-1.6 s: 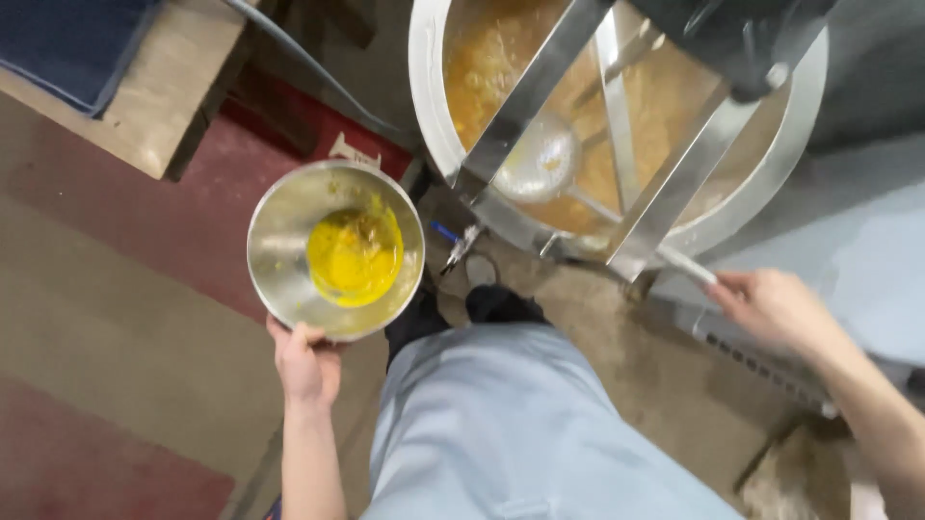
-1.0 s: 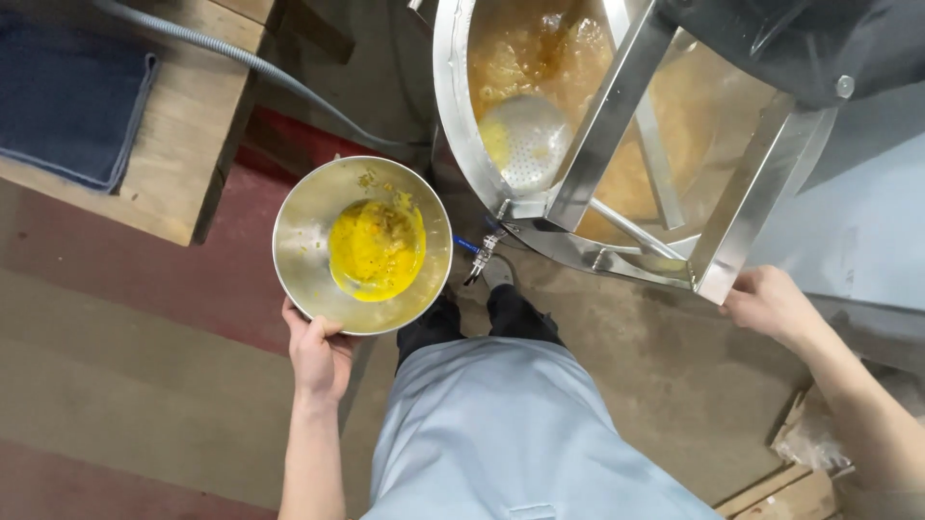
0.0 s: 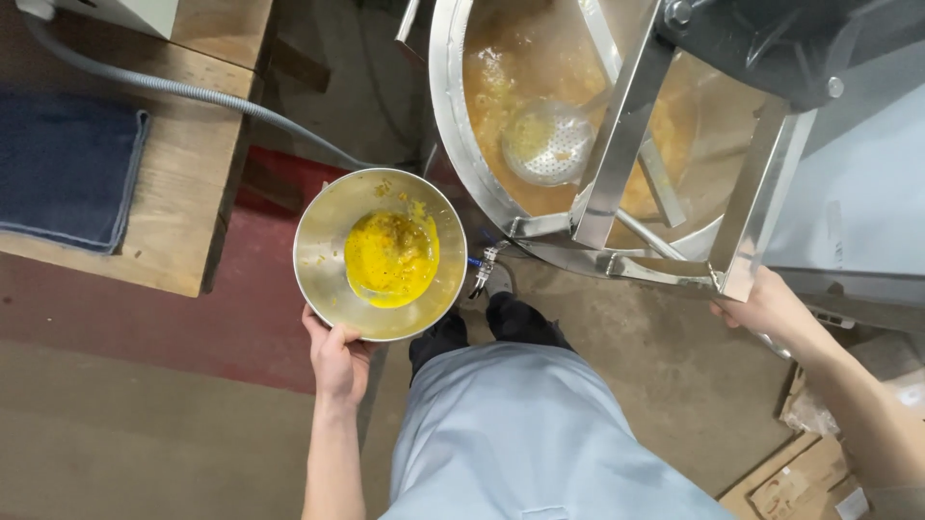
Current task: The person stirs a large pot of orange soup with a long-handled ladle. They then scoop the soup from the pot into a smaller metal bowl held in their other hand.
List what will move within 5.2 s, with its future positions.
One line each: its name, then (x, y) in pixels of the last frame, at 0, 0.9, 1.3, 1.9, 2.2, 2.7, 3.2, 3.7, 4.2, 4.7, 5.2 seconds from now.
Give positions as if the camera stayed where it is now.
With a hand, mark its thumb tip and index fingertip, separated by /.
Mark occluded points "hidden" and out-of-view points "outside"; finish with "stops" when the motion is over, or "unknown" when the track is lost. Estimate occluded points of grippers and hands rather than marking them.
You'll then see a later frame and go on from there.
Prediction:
round stainless steel bowl: (380, 254) (392, 264) (408, 261) (397, 256) (394, 262) (421, 288) (447, 328) (511, 359) (662, 352) (730, 329) (801, 311)
long-handled perforated metal ladle: (633, 227) (604, 190) (626, 218) (651, 222) (659, 203) (645, 212) (668, 233) (683, 250) (749, 267) (831, 348) (873, 356)
left hand: (359, 332)/(324, 293) (365, 343)/(327, 306) (380, 335)/(348, 296) (373, 336)/(339, 292) (373, 347)/(338, 303) (417, 379)/(373, 339) (459, 415)/(412, 387) (517, 441)/(468, 413) (629, 410)/(588, 360) (694, 381)/(653, 330) (755, 367)/(710, 313)
right hand: (721, 294)/(722, 314) (655, 238)/(653, 238) (704, 298)/(718, 329) (754, 305)/(747, 303) (768, 278)/(778, 283) (771, 252)/(765, 254) (756, 280)/(737, 284) (757, 320)/(743, 329) (817, 354)/(808, 333) (915, 479)/(924, 460) outside

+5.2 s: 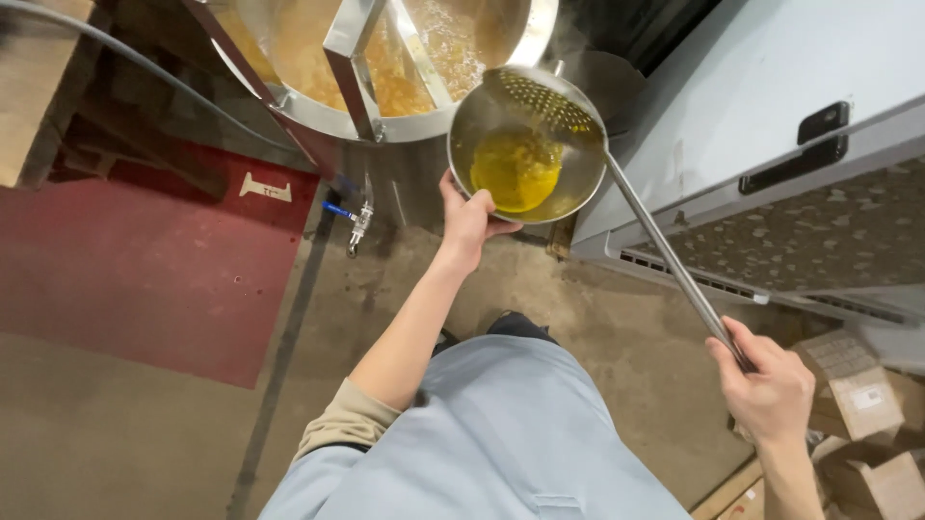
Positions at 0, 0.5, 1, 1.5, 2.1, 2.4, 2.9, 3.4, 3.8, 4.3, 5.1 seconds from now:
round stainless steel bowl: (526, 147) (525, 96) (504, 135) (475, 184) (493, 183) (501, 189) (497, 186) (508, 190) (517, 197) (513, 194) (502, 178)
long-handled perforated metal ladle: (643, 220) (649, 116) (572, 1) outside outside outside outside outside outside outside outside
left hand: (488, 203)/(459, 166) (496, 149)/(466, 123) (488, 198)/(445, 182) (484, 253)/(437, 241) (545, 235)/(484, 238) (564, 232)/(502, 241) (563, 228)/(509, 236) (577, 229)/(524, 240) (589, 230)/(536, 246) (586, 229)/(532, 243) (568, 220)/(519, 231)
right hand: (718, 343)/(727, 323) (764, 217)/(761, 205) (647, 39)/(651, 43) outside outside outside outside outside outside outside outside

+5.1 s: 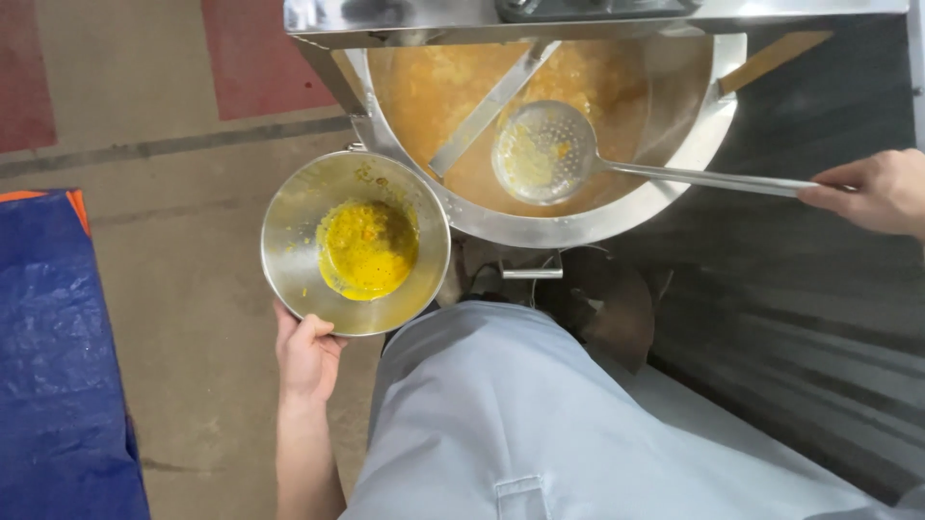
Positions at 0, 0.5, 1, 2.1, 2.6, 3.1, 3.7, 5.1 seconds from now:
round stainless steel bowl: (356, 243) (345, 248) (283, 205) (184, 133) (178, 136) (201, 73) outside outside
long-handled perforated metal ladle: (672, 175) (670, 181) (627, 172) (523, 102) (518, 103) (447, 155) (416, 151) (467, 78)
left hand: (328, 327)/(301, 281) (319, 333)/(294, 286) (252, 284)/(236, 244) (136, 208)/(124, 148) (129, 208)/(119, 152) (146, 137)/(142, 92) outside outside
right hand: (797, 189)/(819, 188) (795, 186)/(816, 199) (757, 221)/(765, 245) (589, 142)/(583, 162) (577, 132)/(588, 149) (467, 255)/(481, 242) (400, 231)/(421, 226) (448, 132)/(470, 121)

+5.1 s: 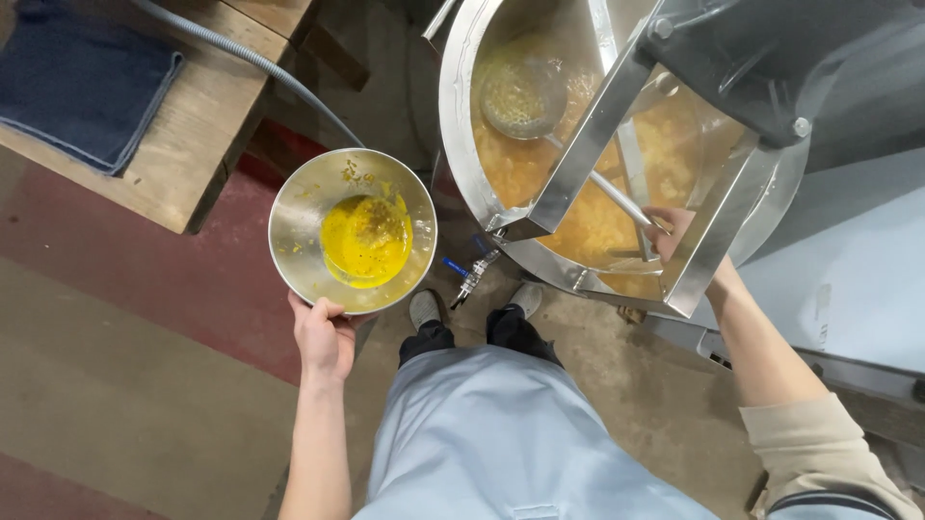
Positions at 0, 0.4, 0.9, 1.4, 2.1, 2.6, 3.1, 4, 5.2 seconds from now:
round stainless steel bowl: (353, 231) (358, 229) (367, 217) (381, 232) (401, 296) (384, 290) (353, 275) (415, 298) (538, 391)
long-handled perforated metal ladle: (601, 183) (599, 194) (604, 245) (643, 283) (667, 269) (650, 256) (588, 208) (631, 274) (623, 299)
left hand: (338, 308)/(296, 274) (342, 308)/(307, 272) (343, 295)/(317, 252) (358, 310)/(334, 264) (397, 381)/(362, 340) (380, 372)/(337, 334) (343, 360)/(300, 328) (411, 380)/(366, 344) (509, 462)/(481, 415)
right hand: (648, 230)/(642, 206) (660, 261)/(661, 243) (680, 358)/(679, 335) (735, 379)/(722, 357) (747, 323)/(718, 304) (700, 298)/(697, 281) (643, 255)/(644, 254) (690, 368)/(688, 342) (676, 392)/(659, 374)

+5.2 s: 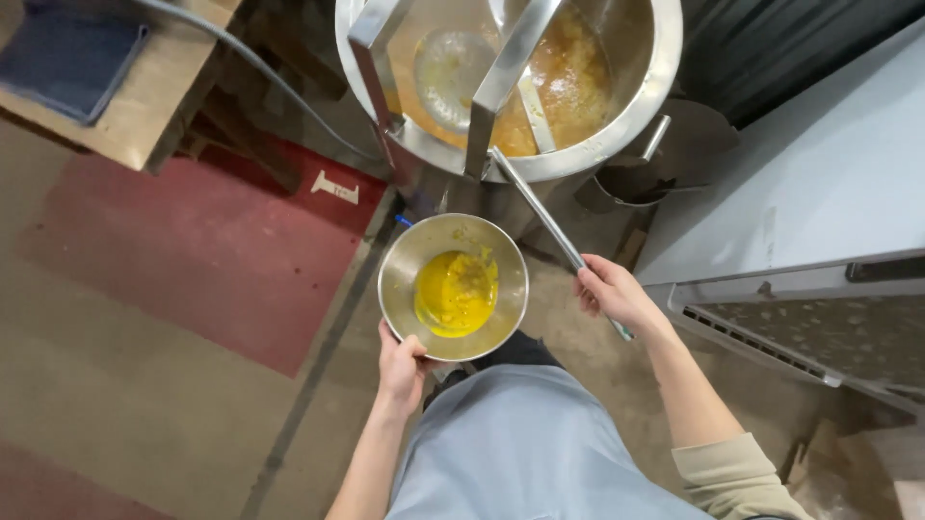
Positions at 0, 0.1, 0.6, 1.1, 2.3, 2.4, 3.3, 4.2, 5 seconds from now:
round stainless steel bowl: (452, 286) (464, 298) (543, 266) (548, 280) (535, 264) (542, 265) (570, 265) (579, 280) (501, 272)
long-handled perforated metal ladle: (523, 188) (525, 186) (633, 160) (645, 82) (640, 28) (639, 26) (685, 8) outside (628, 79)
left hand: (422, 350)/(399, 312) (436, 358)/(410, 319) (517, 332)/(485, 292) (538, 351)/(501, 317) (569, 328)/(519, 312) (576, 327)/(527, 313) (615, 322)/(562, 314) (631, 334)/(574, 331) (538, 334)/(489, 325)
right hand: (581, 272)/(571, 265) (587, 272)/(575, 270) (705, 251)/(695, 241) (685, 133)/(673, 133) (692, 44)/(666, 32) (693, 39)/(661, 34) (761, 7)/(751, 16) outside (741, 49)/(745, 68)

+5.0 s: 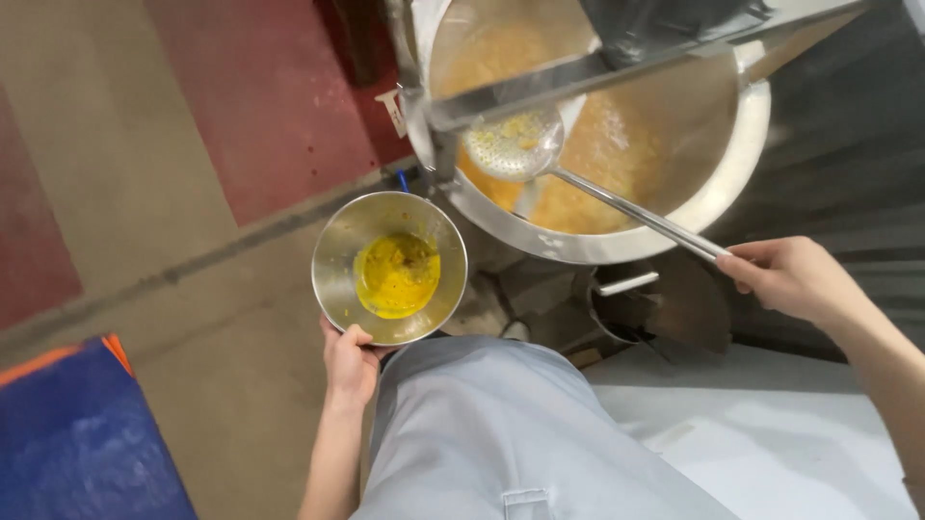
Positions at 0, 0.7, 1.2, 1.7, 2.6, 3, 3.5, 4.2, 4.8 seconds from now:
round stainless steel bowl: (389, 269) (278, 202) (287, 190) (291, 197) (400, 269) (476, 300) (510, 300) (591, 277) (611, 282)
long-handled perforated metal ladle: (619, 204) (501, 174) (500, 176) (503, 166) (541, 242) (618, 268) (614, 289) (671, 387) (692, 408)
left hand: (368, 341)/(342, 301) (241, 262)/(220, 222) (249, 250)/(229, 207) (251, 256)/(231, 216) (336, 301)/(340, 254) (410, 333)/(408, 285) (452, 346)/(437, 287) (522, 318)/(512, 265) (533, 315)/(531, 256)
right hand: (723, 259)/(718, 279) (539, 259)/(546, 228) (523, 246)/(534, 220) (513, 219)/(532, 197) (532, 385)/(565, 363) (602, 383)/(626, 364) (609, 403)/(626, 371) outside outside

